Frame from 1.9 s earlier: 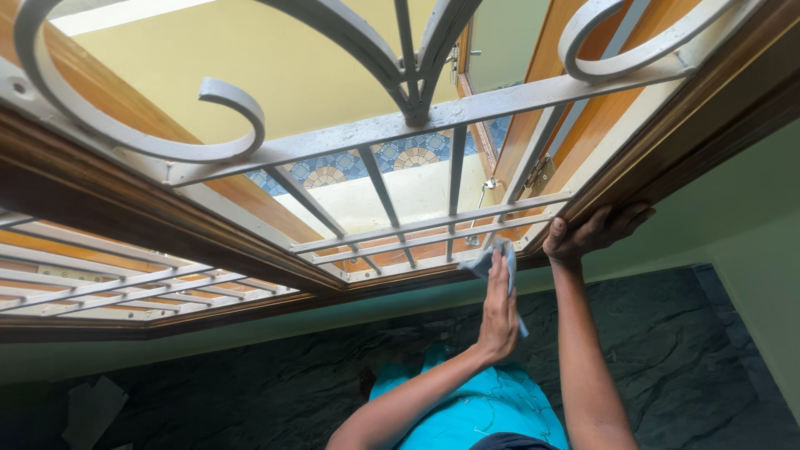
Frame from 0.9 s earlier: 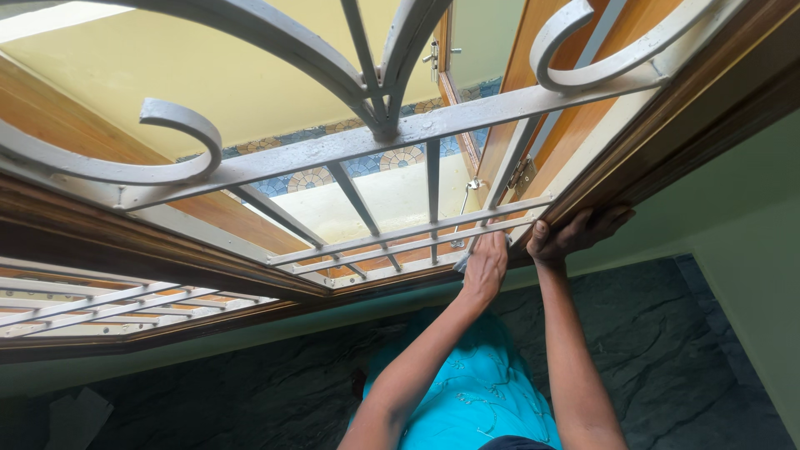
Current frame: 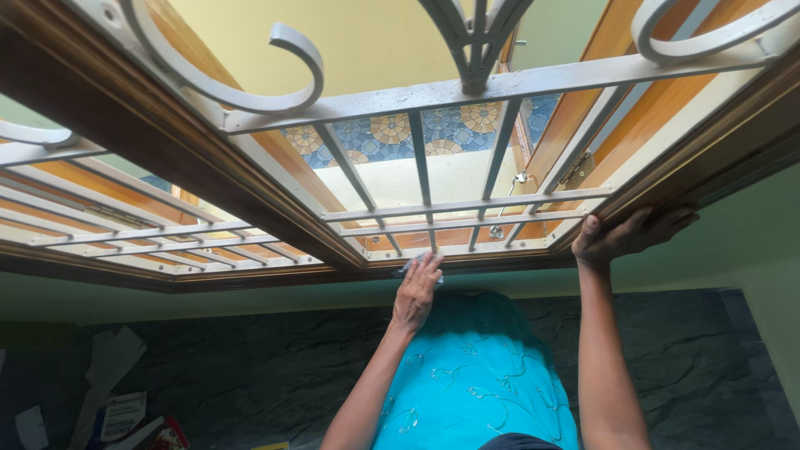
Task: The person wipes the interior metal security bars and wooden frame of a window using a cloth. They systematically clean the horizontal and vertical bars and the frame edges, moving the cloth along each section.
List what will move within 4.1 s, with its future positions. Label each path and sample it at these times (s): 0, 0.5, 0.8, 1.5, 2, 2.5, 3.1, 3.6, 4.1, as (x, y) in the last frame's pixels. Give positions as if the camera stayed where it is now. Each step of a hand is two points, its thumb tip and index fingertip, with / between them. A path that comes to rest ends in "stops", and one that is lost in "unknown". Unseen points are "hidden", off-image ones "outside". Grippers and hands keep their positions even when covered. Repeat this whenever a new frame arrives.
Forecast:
light blue cleaning cloth: (419, 269) (377, 268) (380, 263) (479, 260) (485, 255) (480, 300) (431, 270) (371, 215) (575, 197)
left hand: (432, 276)/(437, 270) (385, 268)/(379, 259) (390, 271)/(380, 258) (490, 267)/(495, 254) (499, 268)/(504, 255) (477, 271)/(489, 268) (314, 243)/(290, 239) (297, 197)/(186, 175) (303, 200)/(198, 180)
right hand: (595, 226)/(649, 210) (590, 226)/(641, 209) (595, 225)/(646, 209) (600, 228)/(656, 210) (600, 220)/(655, 203) (498, 277)/(485, 260) (457, 268)/(450, 264) (345, 231)/(337, 226) (540, 205)/(548, 200)

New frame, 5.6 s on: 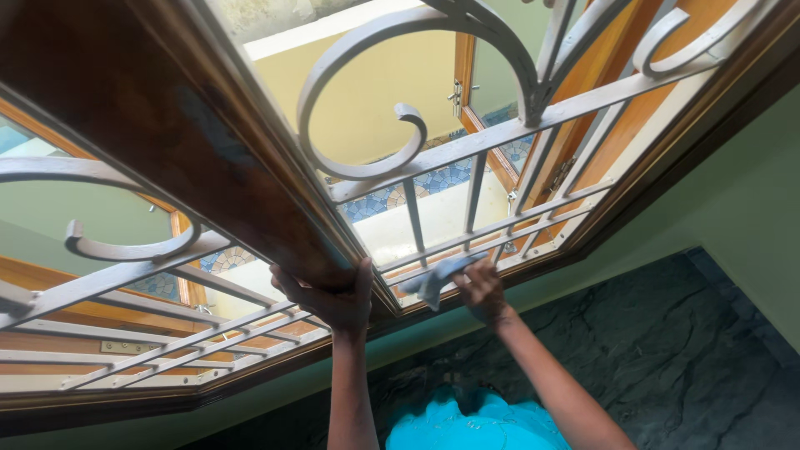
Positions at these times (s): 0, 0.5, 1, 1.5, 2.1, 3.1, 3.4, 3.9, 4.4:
light blue cleaning cloth: (440, 278) (569, 240) (424, 283) (445, 273) (558, 238) (405, 312) (306, 333) (208, 347) (136, 373)
left hand: (368, 267)/(278, 268) (367, 267)/(283, 276) (369, 263)/(277, 269) (370, 262)/(280, 274) (369, 267)/(282, 277) (394, 318)/(390, 310) (318, 337)/(309, 326) (245, 322)/(228, 316) (211, 340)/(175, 334)
right hand: (459, 278)/(453, 272) (579, 229)/(591, 215) (413, 286)/(405, 278) (438, 275)/(432, 266) (572, 227)/(574, 217) (430, 301)/(424, 294) (381, 317)/(372, 309) (406, 235)/(445, 215) (405, 219)/(435, 197)

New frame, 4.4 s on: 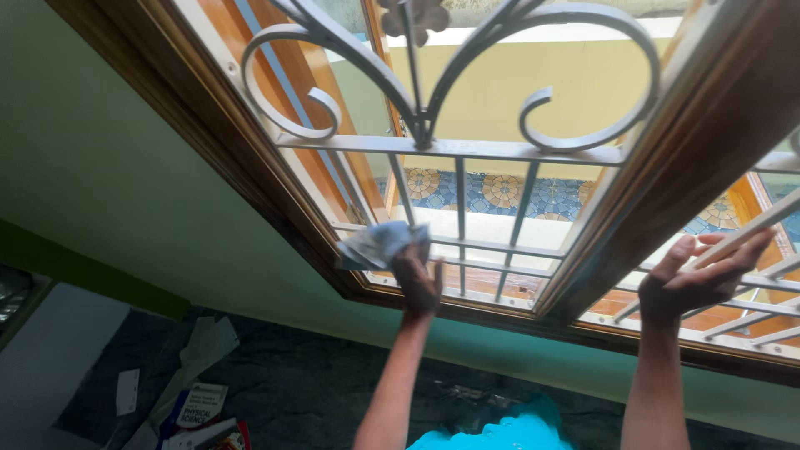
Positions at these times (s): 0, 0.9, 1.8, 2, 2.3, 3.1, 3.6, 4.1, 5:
light blue cleaning cloth: (382, 245) (307, 200) (248, 81) outside outside outside outside outside (717, 86)
left hand: (444, 254)/(419, 234) (350, 209)/(307, 185) (294, 92)/(256, 63) outside outside outside outside outside (797, 107)/outside
right hand: (692, 251)/(764, 245) (598, 266)/(675, 258) (588, 265)/(684, 260) (599, 265)/(698, 264) (600, 269)/(702, 268) (569, 266)/(664, 256) (565, 267)/(656, 248) (714, 262)/(771, 246) outside

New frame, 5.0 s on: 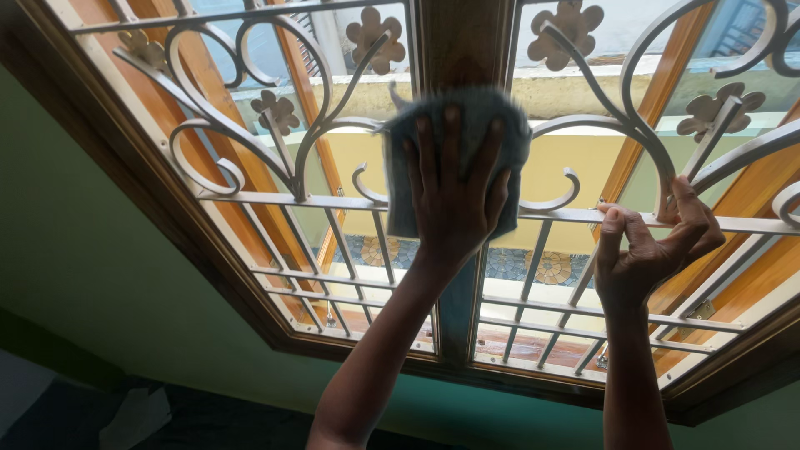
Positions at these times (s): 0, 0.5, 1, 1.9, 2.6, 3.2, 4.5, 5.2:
light blue cleaning cloth: (455, 162) (451, 165) (454, 81) (458, 257) (482, 109) (470, 140) (477, 277) (472, 376)
left hand: (505, 173)/(496, 134) (497, 169)/(486, 129) (511, 39)/(499, 15) (498, 267)/(481, 243) (401, 248)/(411, 258) (397, 247)/(407, 260) (403, 255)/(412, 260) (402, 261)/(414, 267)
right hand: (613, 217)/(616, 215) (606, 215)/(605, 212) (610, 216)/(608, 209) (503, 307)/(508, 293) (434, 134)/(439, 86) (431, 157)/(445, 121) (450, 281)/(481, 268) (444, 353)/(467, 345)

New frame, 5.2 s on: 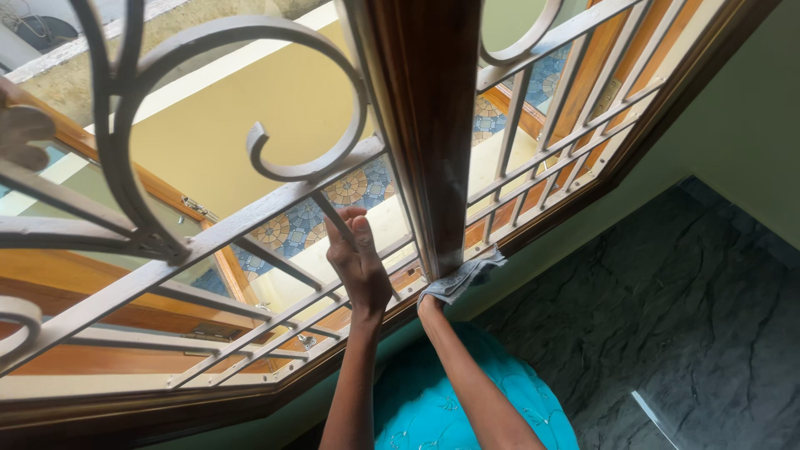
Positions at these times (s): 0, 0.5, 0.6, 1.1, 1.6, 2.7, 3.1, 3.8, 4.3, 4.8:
light blue cleaning cloth: (462, 276) (498, 249) (507, 243) (581, 202) (614, 161) outside outside outside outside outside
left hand: (354, 222)/(365, 219) (352, 222)/(359, 217) (351, 223)/(356, 217) (347, 214)/(348, 218) (336, 220)/(326, 231) (422, 126)/(377, 117) (472, 138)/(391, 160) (458, 156)/(364, 162) (460, 154)/(356, 160) (463, 154)/(362, 152)
right hand: (426, 276)/(439, 255) (468, 249)/(485, 231) (481, 244)/(498, 226) (555, 201)/(575, 187) (587, 163)/(615, 150) outside outside (394, 55)/outside outside outside

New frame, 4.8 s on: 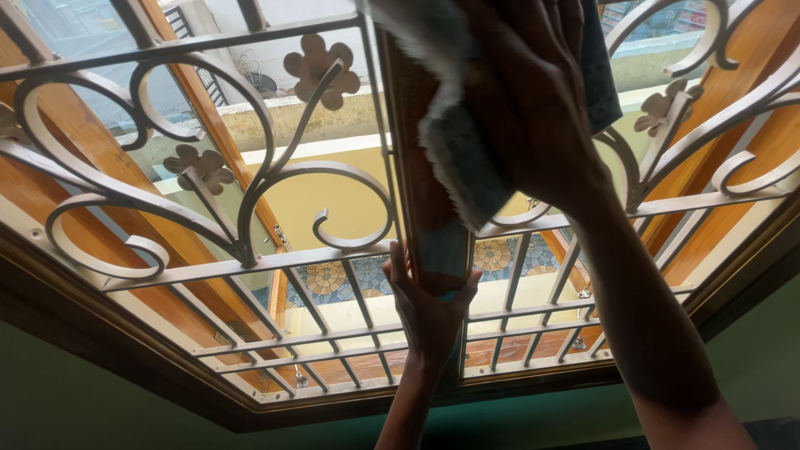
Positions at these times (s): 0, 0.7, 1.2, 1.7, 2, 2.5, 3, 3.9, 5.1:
light blue cleaning cloth: (494, 100) (441, 205) (444, 251) (446, 286) (456, 355) (456, 300) (444, 375) (483, 395) (624, 372)
left hand: (481, 277)/(396, 247) (397, 299)/(404, 261) (384, 293)/(411, 261) (372, 286)/(407, 259) (373, 289)/(411, 262) (382, 289)/(414, 265) (390, 294)/(416, 267) (409, 309)/(408, 274) (407, 298)/(392, 271)
right hand: (470, 82)/(466, 7) (407, 223)/(422, 177) unknown

